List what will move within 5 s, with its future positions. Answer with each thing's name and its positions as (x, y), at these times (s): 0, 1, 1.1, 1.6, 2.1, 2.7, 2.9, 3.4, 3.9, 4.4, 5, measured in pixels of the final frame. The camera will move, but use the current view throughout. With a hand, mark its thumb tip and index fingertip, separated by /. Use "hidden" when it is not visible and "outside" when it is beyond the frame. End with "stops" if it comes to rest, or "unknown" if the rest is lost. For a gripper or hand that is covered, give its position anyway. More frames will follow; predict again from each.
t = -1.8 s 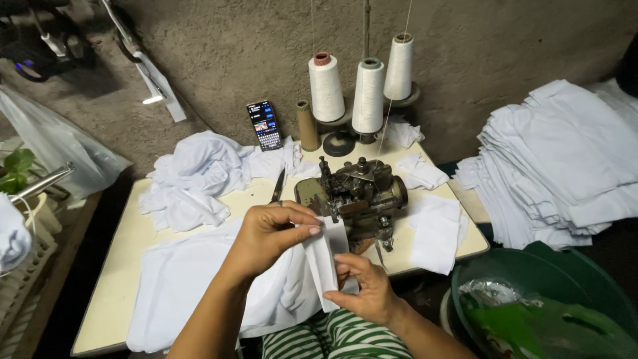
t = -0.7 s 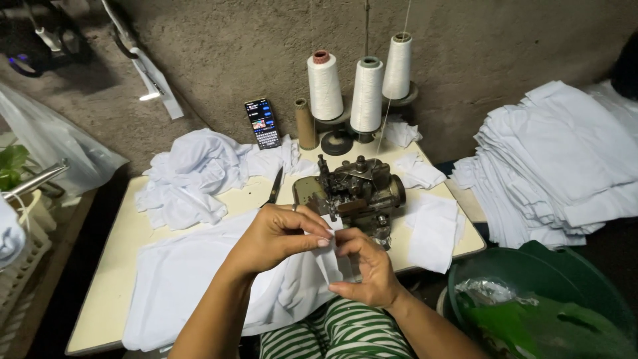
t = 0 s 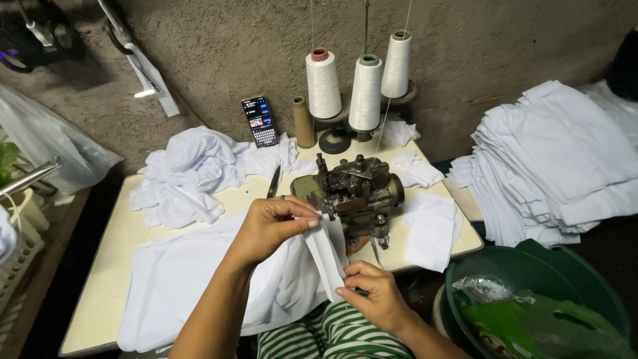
white fabric garment panel: (289, 279) (306, 285) (308, 286) (292, 273) (295, 261) (299, 246) (298, 244) (292, 244) (284, 244) (282, 242) (276, 259)
white fabric cuff strip: (326, 259) (340, 277) (341, 275) (345, 289) (340, 268) (336, 246) (335, 237) (327, 221) (321, 210) (319, 207) (305, 200)
left hand: (316, 224)/(317, 218) (321, 226)/(316, 217) (319, 224)/(315, 217) (355, 254)/(333, 226) (335, 257)/(343, 237) (326, 267)/(341, 235) (335, 267)/(342, 236) (336, 255)/(342, 235) (336, 244)/(339, 239) (337, 244)/(337, 238) (324, 215)/(317, 197)
right hand: (338, 290)/(342, 287) (352, 315)/(357, 299) (355, 310)/(357, 292) (350, 318)/(350, 314) (345, 300)/(344, 293) (356, 244)/(343, 237) (356, 244)/(345, 235) (353, 247)/(345, 240) (351, 250)/(343, 244) (352, 245)/(344, 238) (381, 294)/(379, 302)

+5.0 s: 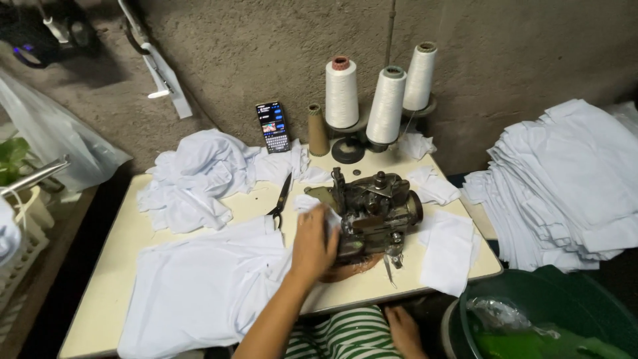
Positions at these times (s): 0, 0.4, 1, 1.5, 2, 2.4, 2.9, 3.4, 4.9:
white fabric garment panel: (284, 269) (280, 278) (291, 288) (255, 264) hidden hidden hidden hidden hidden
white fabric cuff strip: (317, 209) (308, 230) hidden hidden hidden hidden hidden hidden hidden
white fabric garment panel: hidden hidden hidden hidden (203, 286) (203, 286) (203, 288) (201, 288) (201, 332)
left hand: (336, 226)/(329, 207) (304, 229)/(304, 213) (322, 268)/(315, 253) (233, 239)/(236, 254) (289, 320)/(276, 299) (269, 281)/(271, 265) (284, 298)/(282, 294) (281, 301)/(283, 299) (112, 280)/(94, 273)
right hand: (388, 308)/(385, 317) (379, 342)/(379, 312) (374, 306)/(369, 311) (356, 343)/(350, 323) outside/(308, 348) (283, 339)/(281, 325) (308, 349)/(293, 342) (299, 319)/(293, 300) (273, 333)/(259, 317)

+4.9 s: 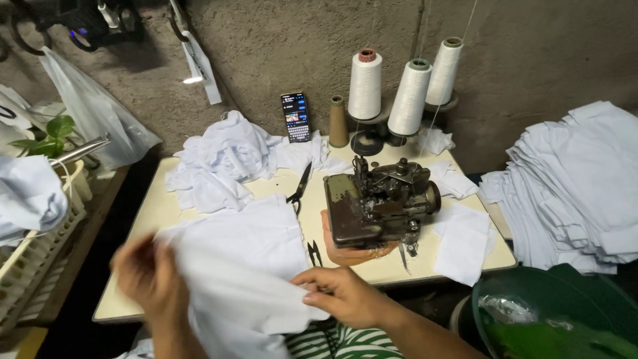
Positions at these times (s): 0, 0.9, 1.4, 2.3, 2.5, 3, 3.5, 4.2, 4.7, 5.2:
white fabric garment panel: (239, 294) (307, 272) (330, 260) (334, 243) (335, 244) (332, 246) (317, 278) stops
white fabric cuff strip: hidden (460, 244) (460, 244) (460, 244) (460, 244) (460, 244) (464, 237) (461, 252) (526, 228) (388, 290)
left hand: (162, 242)/(147, 234) (383, 249)/(372, 221) (306, 189)/(305, 178) (323, 153)/(307, 143) (323, 152)/(306, 143) (319, 160)/(307, 146) (414, 276)/(417, 268) (445, 260)/(442, 255) (458, 278)/(454, 254) (389, 296)/(405, 284)
right hand: (304, 299)/(291, 285) (365, 286)/(364, 286) (368, 280)/(366, 275) (359, 274)/(364, 271) (359, 275)/(364, 273) (363, 284)/(363, 272) (448, 267)/(449, 270) (463, 260)/(462, 260) (546, 221)/(539, 207) (409, 284)/(409, 280)

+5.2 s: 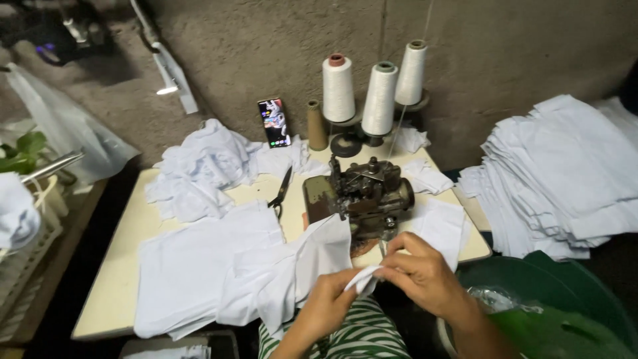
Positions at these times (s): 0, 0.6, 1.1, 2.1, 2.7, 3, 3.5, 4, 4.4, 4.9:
white fabric cuff strip: (363, 279) (314, 263) (327, 280) (336, 269) (346, 258) (344, 272) (347, 274) (353, 279) (349, 259) (343, 248)
left hand: (363, 285)/(378, 272) (308, 258)/(303, 261) (310, 245)/(309, 259) (307, 237)/(306, 234) (334, 210)/(334, 205) (331, 223)/(327, 215) (336, 224)/(332, 223) (359, 240)/(350, 218) (337, 254)/(351, 230) (338, 253)/(347, 231)
right hand: (378, 271)/(378, 267) (353, 298)/(348, 309) (327, 285)/(326, 287) (359, 306)/(365, 307) (362, 304)/(370, 315) (351, 319)/(358, 298) (352, 324)/(355, 309) (357, 309)/(364, 307) (359, 283)/(357, 274) (366, 248)/(353, 240)

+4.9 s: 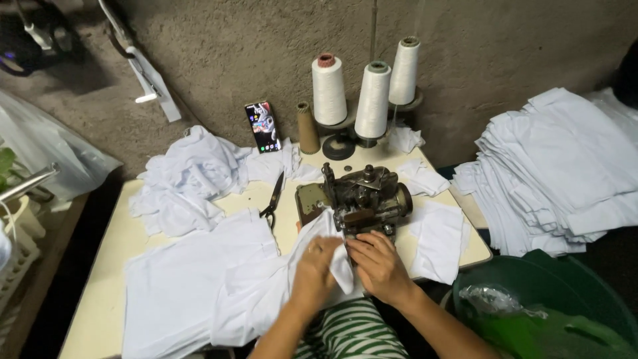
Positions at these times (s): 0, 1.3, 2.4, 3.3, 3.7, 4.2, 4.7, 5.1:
white fabric garment panel: (279, 276) (279, 260) (268, 281) (270, 273) (321, 313) (294, 316) (300, 321) (262, 277)
white fabric cuff strip: (339, 257) (325, 218) (320, 218) hidden hidden hidden hidden hidden
left hand: (334, 264)/(343, 241) (336, 253)/(343, 238) (318, 213)/(313, 194) (201, 245)/(192, 236) (306, 270)/(306, 260) (247, 286)/(256, 282) (224, 340)/(223, 341) (227, 205)/(228, 194)
right hand: (363, 257)/(349, 249) (356, 258)/(347, 254) (313, 307)/(318, 285) (348, 283)/(344, 278) (327, 257)/(328, 229) (317, 308)/(326, 308) (319, 294)/(315, 288) (341, 300)/(331, 279)

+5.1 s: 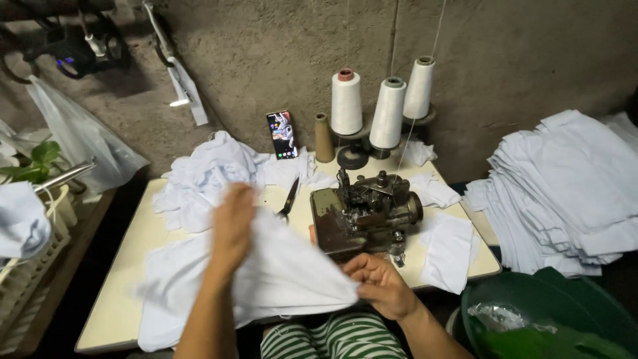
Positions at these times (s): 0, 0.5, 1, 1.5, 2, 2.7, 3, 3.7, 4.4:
white fabric garment panel: (279, 269) (312, 283) (293, 285) (293, 287) (297, 281) (296, 291) stops
white fabric cuff strip: (447, 251) (447, 251) (447, 251) (447, 251) (447, 251) (455, 257) (512, 232) (369, 276) (346, 296)
left hand: (252, 199)/(253, 190) (334, 239)/(327, 224) (362, 264)/(352, 235) (367, 265)/(353, 234) (387, 269)/(366, 230) (456, 301)/(458, 261) (457, 311)/(453, 275) (371, 258)/(378, 261) (304, 258)/(303, 266)
right hand: (353, 292)/(344, 272) (344, 283)/(333, 284) (340, 308)/(336, 306) (341, 307)/(338, 301) (432, 267)/(437, 265) (458, 262)/(454, 255) (547, 218)/(553, 216) (378, 280)/(361, 229) (376, 317)/(358, 309)

